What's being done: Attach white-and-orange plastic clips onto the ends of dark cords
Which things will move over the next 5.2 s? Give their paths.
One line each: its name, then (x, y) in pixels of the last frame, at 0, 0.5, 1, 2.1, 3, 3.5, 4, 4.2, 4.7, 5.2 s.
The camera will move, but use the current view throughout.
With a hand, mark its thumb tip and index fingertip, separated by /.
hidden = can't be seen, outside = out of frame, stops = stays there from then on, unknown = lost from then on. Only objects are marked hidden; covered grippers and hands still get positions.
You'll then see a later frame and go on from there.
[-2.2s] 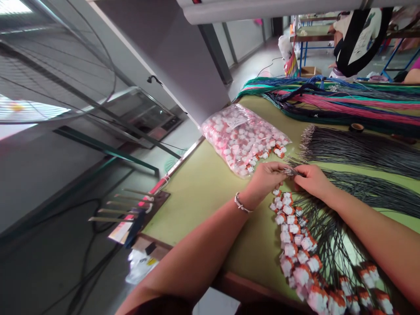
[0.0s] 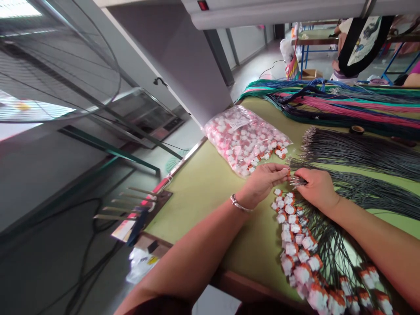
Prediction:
white-and-orange plastic clip: (288, 176) (289, 176) (290, 175) (279, 193) stops
left hand: (291, 172)/(291, 171) (293, 172)/(292, 173) (294, 171)/(291, 174) (252, 167)/(257, 168) (291, 174)/(291, 167) (291, 175)/(292, 168) (293, 174)/(293, 169) (296, 176)/(294, 172) (294, 175)/(292, 171) (293, 175)/(291, 172)
right hand: (296, 181)/(294, 179) (296, 179)/(295, 177) (295, 180)/(295, 179) (299, 172)/(303, 175) (300, 173)/(305, 176) stops

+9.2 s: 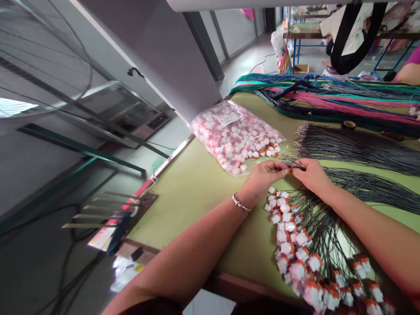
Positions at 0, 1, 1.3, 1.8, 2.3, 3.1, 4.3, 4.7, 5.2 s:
white-and-orange plastic clip: (287, 171) (288, 174) (285, 182) (284, 189) stops
white-and-orange plastic clip: hidden hidden hidden hidden (275, 167) (285, 174) (283, 172) (286, 174) (286, 174)
left hand: (290, 173)/(286, 170) (292, 176)/(288, 171) (288, 186)/(289, 183) (268, 158)/(274, 157) (279, 167)/(277, 167) (290, 173)/(285, 175) (285, 170)/(285, 167) (287, 171)/(285, 171) (288, 170)/(284, 171)

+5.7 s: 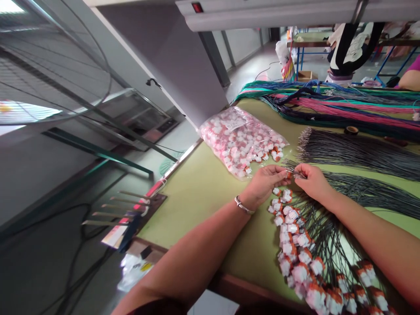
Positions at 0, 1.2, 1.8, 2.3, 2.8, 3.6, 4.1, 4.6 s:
white-and-orange plastic clip: (288, 177) (287, 176) (289, 178) (289, 177) (290, 177) (285, 190) stops
left hand: (291, 173)/(288, 174) (289, 172)/(287, 174) (292, 174)/(289, 175) (293, 174)/(288, 176) (294, 173)/(290, 175) (263, 160)/(259, 160) (279, 167)/(280, 165) (284, 171)/(286, 172)

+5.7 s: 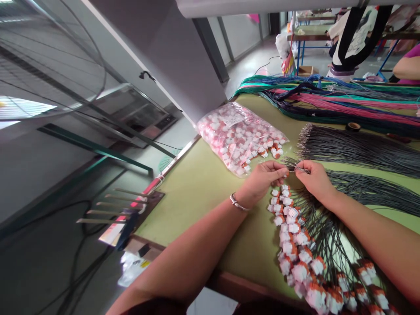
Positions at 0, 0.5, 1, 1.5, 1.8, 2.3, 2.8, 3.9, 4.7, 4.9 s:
white-and-orange plastic clip: (285, 172) (289, 174) (286, 172) (294, 169) (296, 171) (291, 168) (291, 167) (293, 172) (289, 191) (279, 187)
left hand: (290, 170)/(286, 173) (294, 172)/(288, 176) (292, 169)/(286, 174) (294, 170)/(288, 172) (295, 172)/(289, 172) (294, 172)/(290, 169) (295, 170)/(293, 169) (298, 173)/(294, 172) (296, 194)/(299, 194) (289, 180)/(291, 186)
right hand: (296, 172)/(297, 176) (294, 175)/(296, 178) (296, 174)/(296, 176) (295, 174)/(296, 174) (294, 174)/(295, 175) (296, 172)/(297, 173) (296, 171)/(297, 172) (296, 172)/(297, 174) (298, 163)/(302, 168) (296, 164)/(299, 168)

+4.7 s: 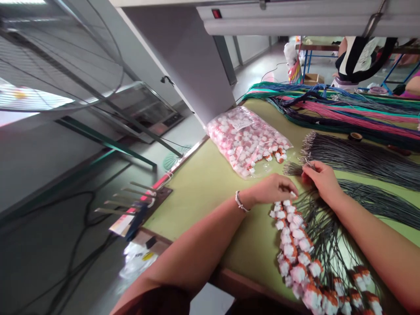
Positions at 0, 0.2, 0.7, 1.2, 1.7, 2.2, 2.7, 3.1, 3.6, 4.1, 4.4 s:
white-and-orange plastic clip: (293, 194) (284, 190) (284, 190) (284, 190) (284, 190) (284, 190) hidden hidden hidden hidden hidden
left hand: (297, 198)/(300, 198) (291, 184)/(293, 190) (277, 163)/(283, 161) (289, 173)/(293, 168) (288, 173)/(291, 166) (292, 177)/(294, 173) (293, 177)/(293, 177) (292, 174)/(291, 175) (295, 179)/(293, 178) stops
right hand: (301, 169)/(304, 173) (299, 169)/(301, 174) (299, 172)/(301, 175) (300, 174)/(301, 176) (301, 176)/(302, 177) stops

